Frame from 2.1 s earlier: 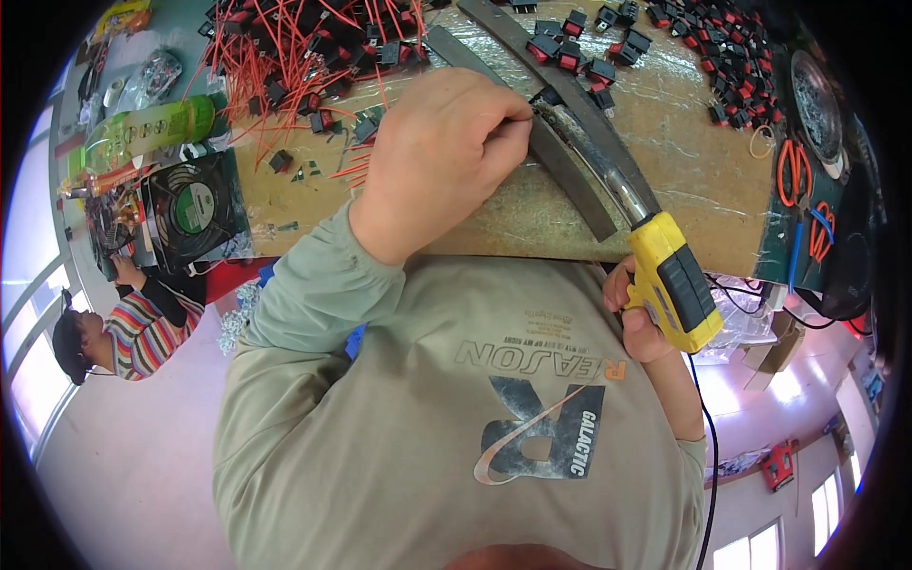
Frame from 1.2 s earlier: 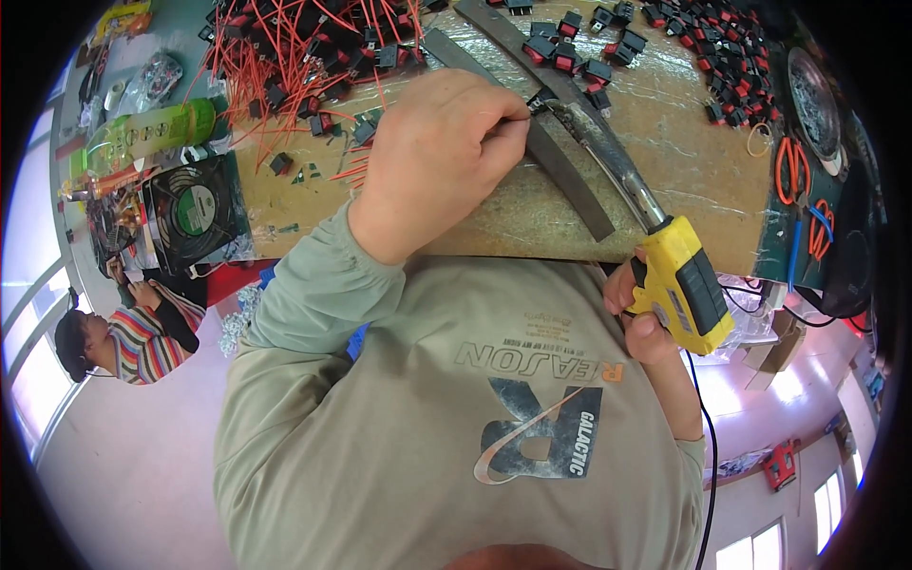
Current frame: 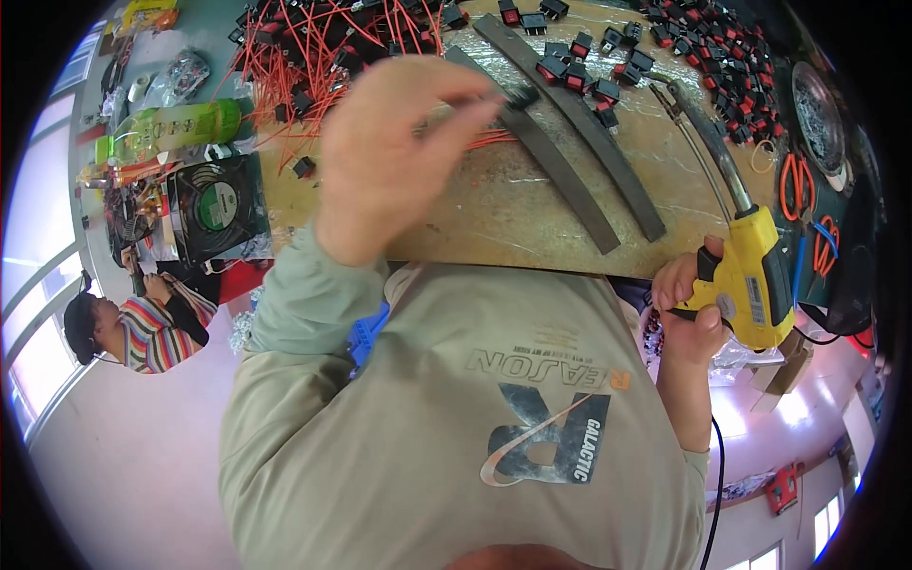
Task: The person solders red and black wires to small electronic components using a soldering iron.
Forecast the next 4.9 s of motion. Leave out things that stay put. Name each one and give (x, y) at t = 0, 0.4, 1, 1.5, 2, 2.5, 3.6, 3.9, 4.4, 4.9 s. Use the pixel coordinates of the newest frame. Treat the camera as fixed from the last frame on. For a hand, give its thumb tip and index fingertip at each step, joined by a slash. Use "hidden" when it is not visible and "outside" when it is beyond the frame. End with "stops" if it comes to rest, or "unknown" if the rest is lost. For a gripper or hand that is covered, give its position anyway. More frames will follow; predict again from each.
yellow soldering gun: (752, 251) (748, 248) (748, 248) (745, 247) (746, 247) (751, 246) (737, 253) (682, 273) (662, 264) (663, 264)
black and red rocker switch: (522, 97) (423, 75) hidden hidden hidden hidden hidden hidden hidden hidden
black and red rocker switch: (551, 68) (551, 68) (555, 58) (538, 106) (544, 117) stops
short red wire: hidden hidden hidden hidden hidden (492, 143) (515, 125) (531, 125) hidden hidden
left hand: (490, 117)/(484, 102) (405, 49)/(390, 28) (528, 88)/(552, 53) (555, 122)/(543, 93) (555, 132)/(540, 97) (471, 154)/(466, 138) (487, 141)/(494, 126) (520, 141)/(525, 133) stops
right hand: (714, 318)/(704, 227) (709, 318)/(702, 226) (709, 320)/(701, 227) (708, 317)/(701, 226) (708, 318)/(700, 224) (709, 317)/(704, 225) (697, 323)/(696, 230) (643, 356)/(647, 255) (620, 332)/(625, 261) (623, 328)/(627, 272)

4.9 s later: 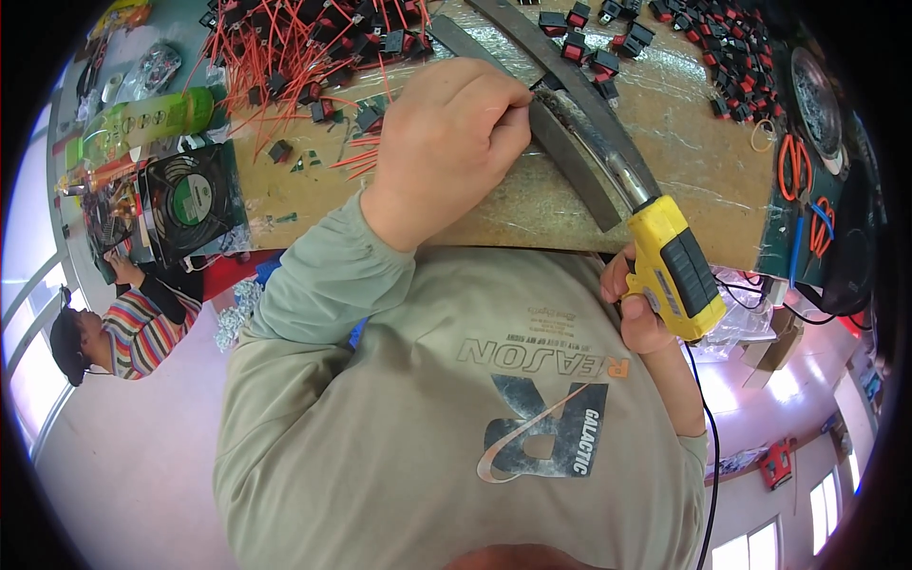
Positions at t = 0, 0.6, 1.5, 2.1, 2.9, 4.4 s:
yellow soldering gun: (663, 242) (703, 258) (725, 246) (741, 238) (746, 234) (742, 226)
black and red rocker switch: (547, 85) (547, 85) (544, 86) (359, 40) hidden hidden
black and red rocker switch: (573, 46) (573, 46) (573, 46) (573, 46) (538, 84) (542, 85)
left hand: (515, 109)/(518, 103) (515, 106)/(521, 98) (511, 108)/(516, 100) (323, 9)/outside (542, 96)/(544, 68) (463, 108)/(458, 97)
right hand: (623, 309)/(625, 251) (661, 325)/(659, 235) unknown

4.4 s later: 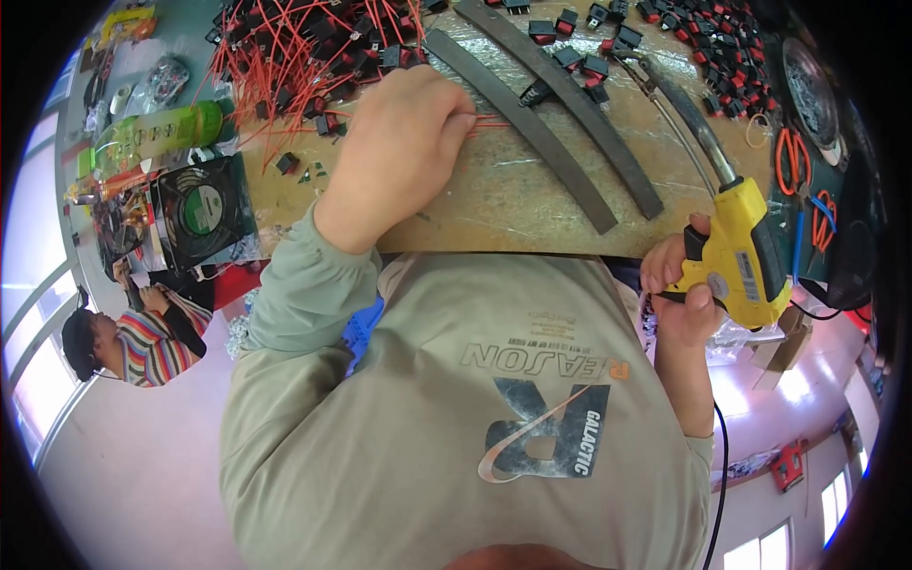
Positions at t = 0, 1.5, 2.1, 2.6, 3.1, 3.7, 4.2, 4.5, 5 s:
yellow soldering gun: (740, 222) (653, 240) (692, 254) (739, 229) (738, 223) (744, 221) (752, 218) stops
black and red rocker switch: (566, 21) (566, 21) (566, 21) (566, 21) (566, 21) (566, 21) (568, 20) (538, 31) (535, 85)
short red wire: (484, 117) (505, 111) (506, 110) (507, 110) (508, 110) (317, 18) hidden hidden hidden
left hand: (462, 119)/(456, 108) (509, 115)/(506, 106) (509, 115)/(509, 104) unknown
right hand: (703, 298)/(692, 206) (616, 306)/(617, 271) (653, 329)/(655, 233) (701, 305)/(692, 211) (699, 300)/(690, 208) (710, 296)/(695, 203) stops

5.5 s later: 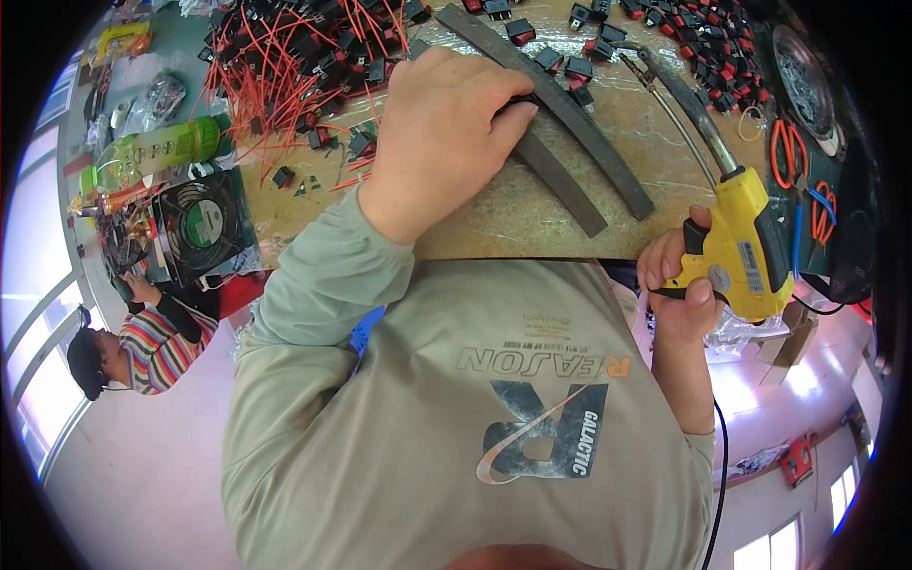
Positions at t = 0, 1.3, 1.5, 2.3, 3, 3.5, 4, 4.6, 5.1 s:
yellow soldering gun: (742, 214) (740, 210) (721, 228) (652, 246) (652, 241) (717, 249) (724, 230) stops
black and red rocker switch: (519, 103) (521, 97) (521, 97) (521, 97) (521, 97) (521, 97) (519, 98) (337, 83) hidden
short red wire: hidden (471, 136) (485, 110) (493, 118) (489, 119) (490, 121) (490, 121) (276, 132) hidden
left hand: (523, 111)/(521, 86) (452, 142)/(446, 133) (453, 127)/(461, 114) (489, 122)/(493, 114) (489, 121)/(490, 112) (490, 121)/(491, 112) (487, 122)/(490, 113) (315, 108)/(307, 97) (354, 139)/(342, 115)
right hand: (706, 293)/(691, 199) (704, 289)/(689, 198) (673, 305)/(672, 211) (611, 307)/(617, 271) (612, 315)/(608, 245) (667, 324)/(672, 224) (679, 306)/(677, 211) stops

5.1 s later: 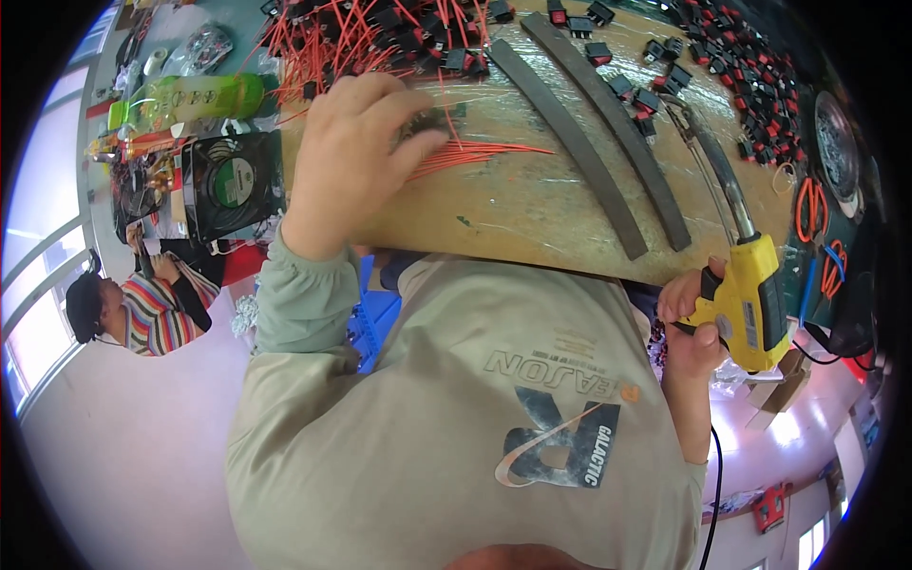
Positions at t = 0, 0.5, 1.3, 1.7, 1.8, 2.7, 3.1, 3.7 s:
yellow soldering gun: (751, 276) (749, 275) (783, 266) (782, 267) (782, 268) (781, 266) (782, 263) (773, 264)
black and red rocker switch: (644, 124) (644, 124) (662, 126) (642, 124) (637, 124) (594, 124) stops
short red wire: hidden hidden hidden hidden hidden hidden (531, 148) (568, 121)
left hand: (420, 124)/(413, 98) (458, 111)/(451, 89) (665, 132)/(668, 116) (598, 125)/(615, 111) (594, 122)/(616, 111) (590, 133)/(595, 109) (527, 154)/(524, 133) (546, 139)/(553, 125)
right hand: (709, 340)/(710, 248) (708, 339)/(709, 249) (752, 331)/(737, 245) (751, 330)/(736, 245) (750, 330)/(735, 245) (747, 329)/(732, 243) (748, 327)/(733, 242) (734, 330)/(727, 245)

